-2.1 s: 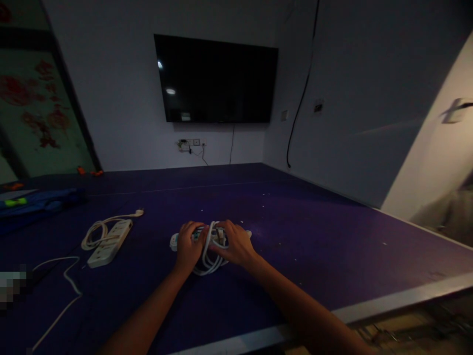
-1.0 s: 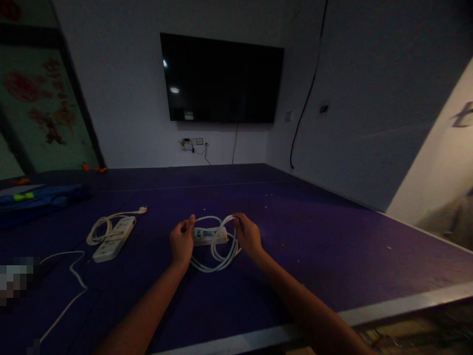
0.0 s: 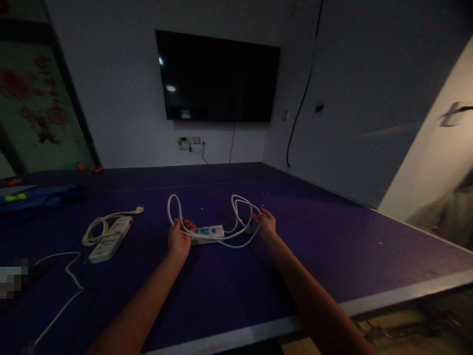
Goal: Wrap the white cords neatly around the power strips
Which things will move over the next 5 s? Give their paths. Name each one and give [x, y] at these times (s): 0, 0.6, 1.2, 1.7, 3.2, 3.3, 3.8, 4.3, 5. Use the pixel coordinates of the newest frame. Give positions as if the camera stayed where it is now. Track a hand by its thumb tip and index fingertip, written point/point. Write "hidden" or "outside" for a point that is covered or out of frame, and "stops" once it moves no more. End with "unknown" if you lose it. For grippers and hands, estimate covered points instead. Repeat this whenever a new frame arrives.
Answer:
left hand: [178, 219]/[182, 221] [180, 220]/[185, 220] [191, 216]/[191, 216] [204, 223]/[202, 213] [216, 241]/[212, 228] stops
right hand: [256, 213]/[259, 209] [251, 217]/[249, 213] [254, 216]/[251, 213] [224, 233]/[223, 220] unknown

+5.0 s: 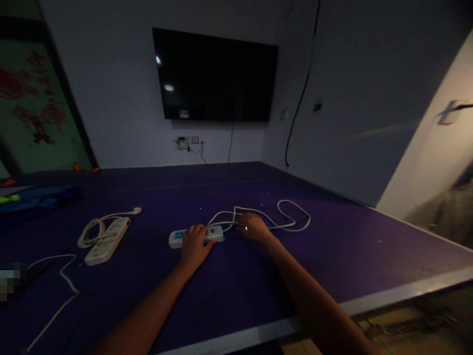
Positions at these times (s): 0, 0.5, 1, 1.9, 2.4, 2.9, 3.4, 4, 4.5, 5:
white power strip with blue sockets and white cord: [197, 236] [196, 237] [187, 236] [186, 235] [186, 235] [187, 235] [193, 227] [185, 222] [156, 218] [181, 221]
left hand: [213, 240]/[210, 230] [213, 240]/[209, 230] [203, 236]/[200, 227] [203, 236]/[200, 227] [203, 237]/[200, 228] [203, 237]/[194, 223] [210, 230]/[198, 217] [196, 221]/[181, 215] [167, 212]/[149, 214] [194, 219]/[178, 213]
right hand: [237, 228]/[236, 225] [296, 204]/[293, 206] [306, 215]/[306, 217] [286, 215]/[291, 214] [286, 212]/[287, 212] [241, 217]/[236, 213] [232, 220]/[225, 210] [219, 233]/[213, 226] [251, 215]/[248, 217] [256, 203]/[254, 206]

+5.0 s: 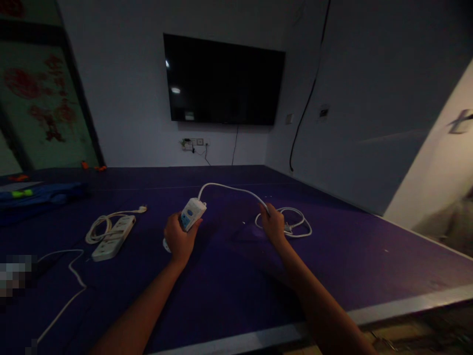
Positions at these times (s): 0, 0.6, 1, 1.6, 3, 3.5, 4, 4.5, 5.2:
white power strip with blue sockets and white cord: [186, 221] [214, 243] [203, 234] [192, 230] [190, 228] [192, 229] [176, 222] [169, 224] [175, 221]
left hand: [199, 220]/[183, 213] [209, 222]/[216, 227] [193, 216]/[212, 220] [180, 215]/[195, 215] [180, 213]/[196, 213] [180, 214]/[196, 214] [157, 215]/[173, 206] [149, 212]/[174, 206] [156, 210]/[180, 207]
right hand: [261, 206]/[258, 210] [220, 231]/[212, 232] [245, 234]/[244, 224] [280, 205]/[284, 202] [265, 212]/[263, 205] [273, 209]/[274, 216] [201, 274]/[208, 272] [239, 229]/[241, 230] [245, 229]/[248, 217]

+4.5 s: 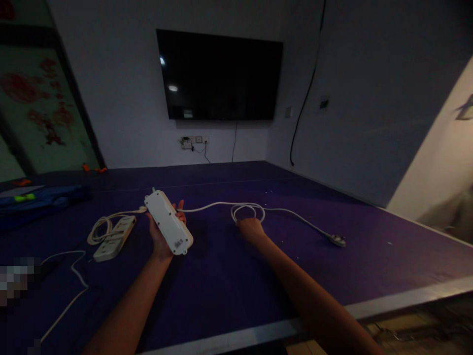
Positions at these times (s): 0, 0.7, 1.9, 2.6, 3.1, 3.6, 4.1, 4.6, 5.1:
white power strip with blue sockets and white cord: [169, 223] [174, 220] [200, 227] [192, 213] [207, 232] [218, 237] [218, 234] [196, 218] [201, 220]
left hand: [147, 212]/[172, 205] [154, 210]/[178, 206] [197, 224]/[201, 215] [195, 222]/[182, 211] [218, 245]/[209, 225] [231, 254]/[220, 229] [223, 246]/[214, 229] [208, 225]/[197, 225] [203, 226]/[193, 218]
right hand: [239, 226]/[241, 227] [245, 225]/[248, 213] [230, 224]/[220, 216] [253, 220]/[248, 219] [234, 221]/[233, 200] [238, 215]/[232, 215] [241, 211]/[236, 210] [223, 221]/[216, 228] [219, 234]/[223, 241]

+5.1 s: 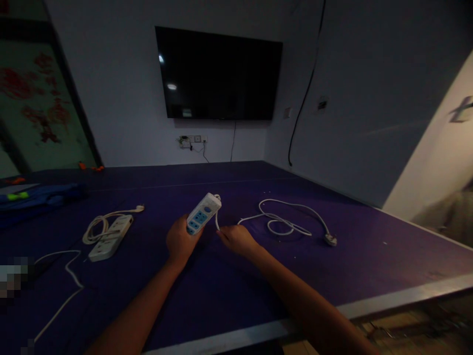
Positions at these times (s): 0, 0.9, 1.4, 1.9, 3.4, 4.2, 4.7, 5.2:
white power strip with blue sockets and white cord: [198, 220] [217, 241] [221, 240] [206, 224] [214, 240] [228, 250] [217, 230] [212, 227]
left hand: [201, 226]/[191, 217] [211, 252]/[215, 234] [217, 252]/[218, 234] [211, 233]/[203, 225] [205, 253]/[211, 235] [223, 266]/[227, 252] [222, 244]/[217, 229] [214, 236]/[207, 226]
right hand: [216, 234]/[221, 240] [227, 226]/[231, 223] [229, 213]/[226, 225] [221, 220]/[215, 223] [225, 248]/[225, 228] [230, 231]/[231, 230] [225, 218]/[224, 223] [213, 234]/[213, 221]

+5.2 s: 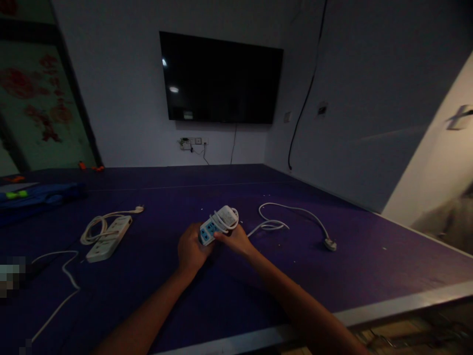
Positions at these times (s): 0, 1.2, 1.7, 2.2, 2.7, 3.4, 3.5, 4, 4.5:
white power strip with blue sockets and white cord: [212, 230] [214, 241] [211, 233] [207, 226] [211, 229] [214, 231] [212, 226] [211, 224] [217, 227]
left hand: [214, 238]/[207, 228] [212, 229]/[214, 243] [212, 227]/[209, 240] [210, 227]/[202, 235] [214, 234]/[204, 233] [217, 237]/[216, 228] [217, 234]/[213, 225] [213, 232]/[202, 220] [220, 241]/[210, 221]
right hand: [213, 236]/[213, 224] [214, 241]/[210, 228] [212, 233]/[210, 230] [211, 237]/[216, 238] [216, 224]/[216, 238] [226, 223]/[223, 232] [225, 221]/[225, 234] [213, 228]/[214, 235] [222, 220]/[223, 232]

